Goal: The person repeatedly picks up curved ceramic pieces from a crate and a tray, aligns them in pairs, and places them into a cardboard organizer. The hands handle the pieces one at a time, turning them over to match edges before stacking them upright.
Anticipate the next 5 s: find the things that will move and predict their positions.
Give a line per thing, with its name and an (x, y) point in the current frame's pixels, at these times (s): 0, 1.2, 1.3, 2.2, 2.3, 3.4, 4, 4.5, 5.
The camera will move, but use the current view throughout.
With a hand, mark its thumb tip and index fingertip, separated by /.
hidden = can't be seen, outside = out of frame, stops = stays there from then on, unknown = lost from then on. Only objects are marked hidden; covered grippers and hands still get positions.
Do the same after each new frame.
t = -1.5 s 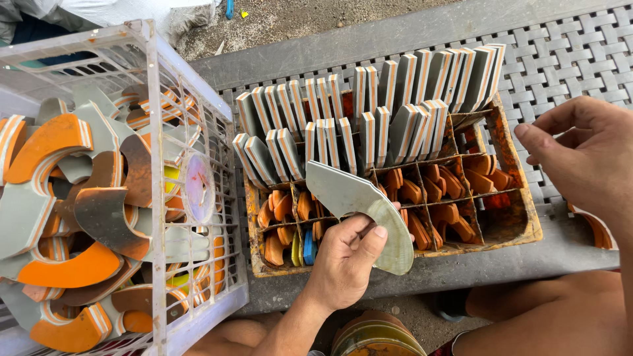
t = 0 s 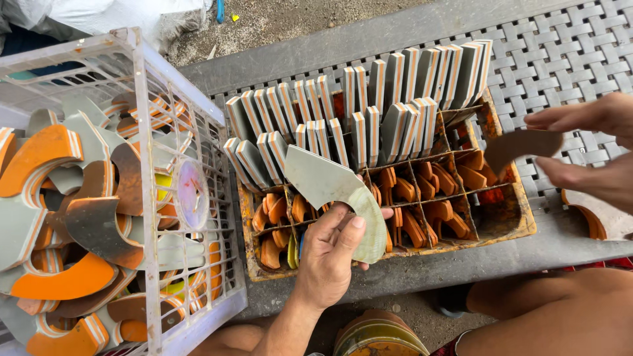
grey blade-shaped piece with dark-striped edge: (339, 193) (354, 207) (354, 209) (386, 202) (387, 200) (431, 197) (413, 199) (418, 194) (418, 200)
brown and orange curved piece: (522, 145) (452, 240) (446, 243) (404, 220) (401, 226) (405, 228) (401, 234) (396, 224) (396, 228)
left hand: (356, 221)/(373, 201) (377, 233)/(385, 205) (377, 234)/(383, 205) (418, 264)/(398, 198) (410, 282)/(399, 196) (401, 245)/(422, 223) (400, 234)/(421, 222) (408, 243)/(418, 223) (407, 244)/(416, 228)
right hand: (533, 160)/(546, 120) (428, 205)/(444, 205) (421, 211)/(442, 208) (418, 210)/(403, 193) (414, 219)/(404, 196) (425, 224)/(414, 170) (408, 222)/(396, 181) (406, 221)/(400, 187) (404, 224)/(396, 201)

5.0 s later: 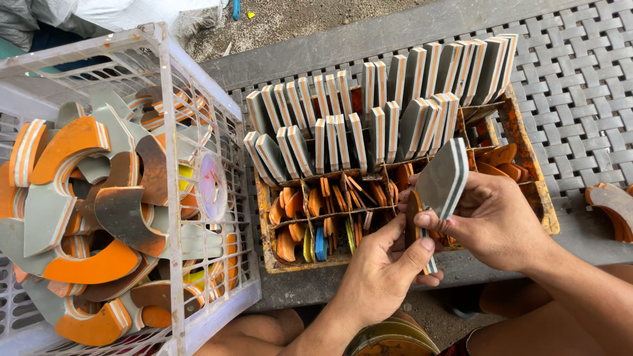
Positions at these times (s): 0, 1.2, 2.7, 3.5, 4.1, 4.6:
grey blade-shaped piece with dark-striped edge: (438, 195) (437, 230) (439, 211) (419, 204) (415, 195) (437, 190)
brown and orange curved piece: (414, 222) (421, 276) (421, 238) (401, 240) (400, 234) (402, 231)
left hand: (427, 239)/(434, 223) (396, 265)/(444, 272) (429, 250)/(448, 249) (430, 274)/(424, 247) (415, 251)/(404, 250) (424, 255)/(402, 224)
right hand: (423, 219)/(415, 196) (444, 236)/(427, 222) (420, 234)/(419, 231) (439, 221)/(428, 212) (427, 214)/(422, 202) (446, 203)/(437, 190)

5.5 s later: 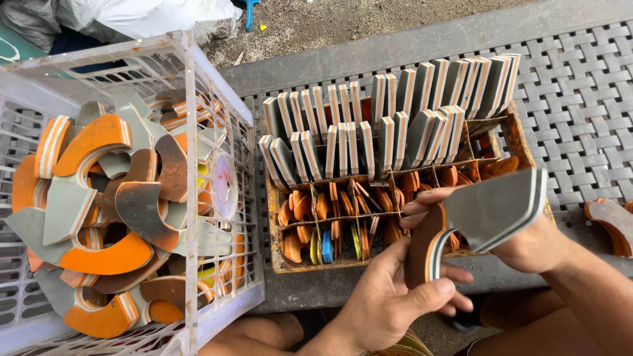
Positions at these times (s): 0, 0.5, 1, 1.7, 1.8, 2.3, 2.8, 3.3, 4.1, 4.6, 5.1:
grey blade-shaped piece with dark-striped edge: (480, 218) (466, 232) (456, 230) (377, 183) (374, 181) (378, 184) (389, 185) (393, 182) (407, 190) (405, 192) (403, 195)
brown and orange curved piece: (423, 245) (416, 253) (414, 251) (388, 225) (385, 219) (387, 218) (397, 217) (395, 216) (405, 231) hidden hidden
orange curved piece: (500, 167) (500, 167) (500, 167) (500, 167) (500, 167) (498, 167) (508, 166) (466, 211) (417, 223) stops
left hand: (441, 282)/(443, 244) (445, 271)/(424, 225) (440, 264)/(438, 233) (398, 207)/(407, 195) (394, 205)/(407, 194) (400, 208)/(409, 199) (406, 212)/(414, 195) (404, 218)/(408, 190) (418, 223)/(415, 190) (417, 223)/(416, 190) (421, 226)/(424, 195)
right hand: (458, 222)/(427, 195) (421, 253)/(406, 228) (414, 255)/(401, 227) (522, 177)/(522, 164) (525, 182)/(522, 174) (524, 181)/(508, 169) (521, 164)/(521, 136) (463, 199)/(447, 170) (420, 211)/(415, 192) (417, 210)/(412, 193) (416, 210)/(411, 201)

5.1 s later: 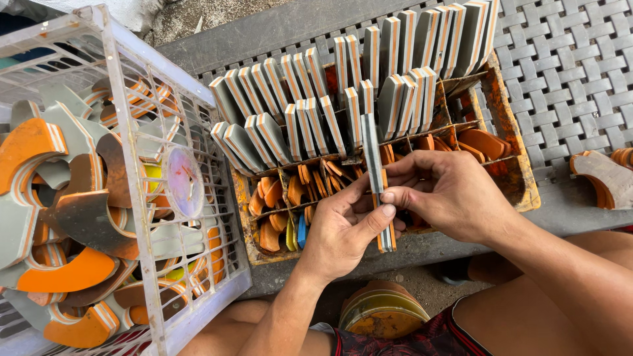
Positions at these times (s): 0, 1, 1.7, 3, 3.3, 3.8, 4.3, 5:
grey blade-shaped piece with dark-striped edge: (374, 176) (412, 164) (391, 155) (408, 196) (403, 263) (372, 258) (384, 268) (345, 159)
brown and orange curved piece: hidden (383, 203) (389, 208) (395, 252) (388, 264) hidden hidden (314, 212)
orange curved piece: (388, 206) (405, 201) (415, 215) (418, 238) (413, 251) (404, 272) (395, 293) hidden
left hand: (392, 210)/(396, 174) (392, 228)/(382, 218) (417, 253)/(394, 212) (436, 296)/(392, 273) (364, 206)/(411, 217) (376, 215)/(402, 224) (388, 220)/(403, 265) (279, 225)/(305, 215)
right hand: (389, 191)/(385, 181) (421, 201)/(406, 150) (415, 190)/(422, 180) (430, 207)/(398, 199) (418, 210)/(390, 235) (403, 259)/(383, 238) (400, 286)/(384, 259) (463, 118)/(451, 116)

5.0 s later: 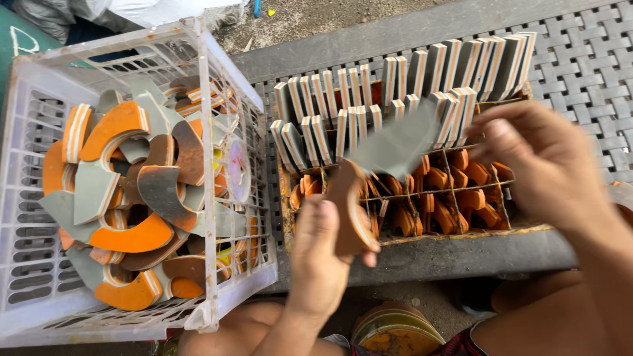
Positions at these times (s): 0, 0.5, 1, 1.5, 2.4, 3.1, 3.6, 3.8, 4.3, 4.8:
grey blade-shaped piece with dark-striped edge: (384, 158) (127, 294) stops
brown and orange curved piece: (347, 208) (171, 274) stops
grey blade-shaped piece with orange-striped edge: (467, 114) (467, 114) (467, 114) (528, 71) (401, 182) (393, 184) (429, 200) (449, 202) (486, 180) (474, 189)
orange curved piece with pale marking: hidden hidden (515, 154) (515, 154) (505, 157) (527, 153) (446, 187) (415, 205) (391, 198) (419, 217)
left hand: (322, 209)/(344, 204) (352, 225)/(363, 207) (425, 236)/(415, 236) (422, 227)/(414, 215) (406, 205)/(405, 185) (401, 205)/(408, 191) (428, 220)/(426, 201) (426, 223)/(422, 210) (408, 220)/(384, 189) (429, 239)/(407, 190)
right hand: (494, 130)/(482, 129) (557, 107)/(571, 111) (478, 143)/(480, 89) (582, 19)/(579, 34) (513, 179)/(507, 165) (562, 142)/(550, 134) (452, 237)/(428, 172) (431, 237)/(413, 185) (458, 198)/(439, 166) (433, 215)/(429, 184)

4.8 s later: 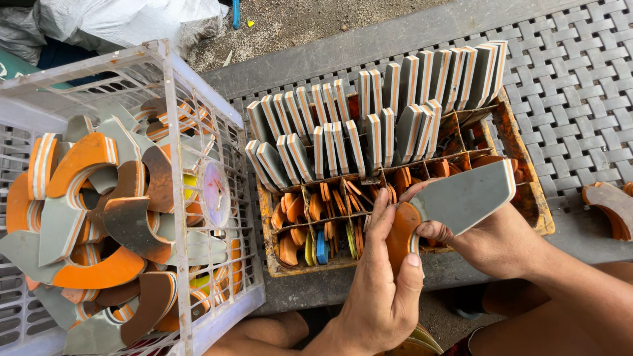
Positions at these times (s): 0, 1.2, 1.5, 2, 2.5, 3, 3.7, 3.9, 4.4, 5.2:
grey blade-shaped piece with orange-striped edge: (455, 205) (421, 199) (416, 199) (427, 208) (437, 205) (459, 208) (430, 199) (418, 203) (402, 198) (426, 196)
orange curved piece with pale marking: (402, 235) (406, 228) (402, 226) (401, 229) (400, 231) (420, 255) (415, 222) (400, 245) (406, 247) (417, 250)
left hand: (412, 257)/(389, 207) (414, 242)/(421, 226) (413, 239)/(418, 220) (415, 249)/(414, 213) (420, 252)/(409, 208) (408, 255)/(407, 221) (422, 249)/(412, 225) (432, 259)/(410, 231) (402, 249)/(392, 238) (415, 259)/(409, 219)
right hand: (417, 230)/(412, 198) (414, 222)/(402, 207) (411, 227)/(399, 204) (411, 236)/(404, 220) (407, 237)/(402, 200) (439, 247)/(416, 205) (419, 227)/(418, 207) (417, 222)/(426, 199) (411, 219)/(419, 215) (417, 232)/(391, 219)

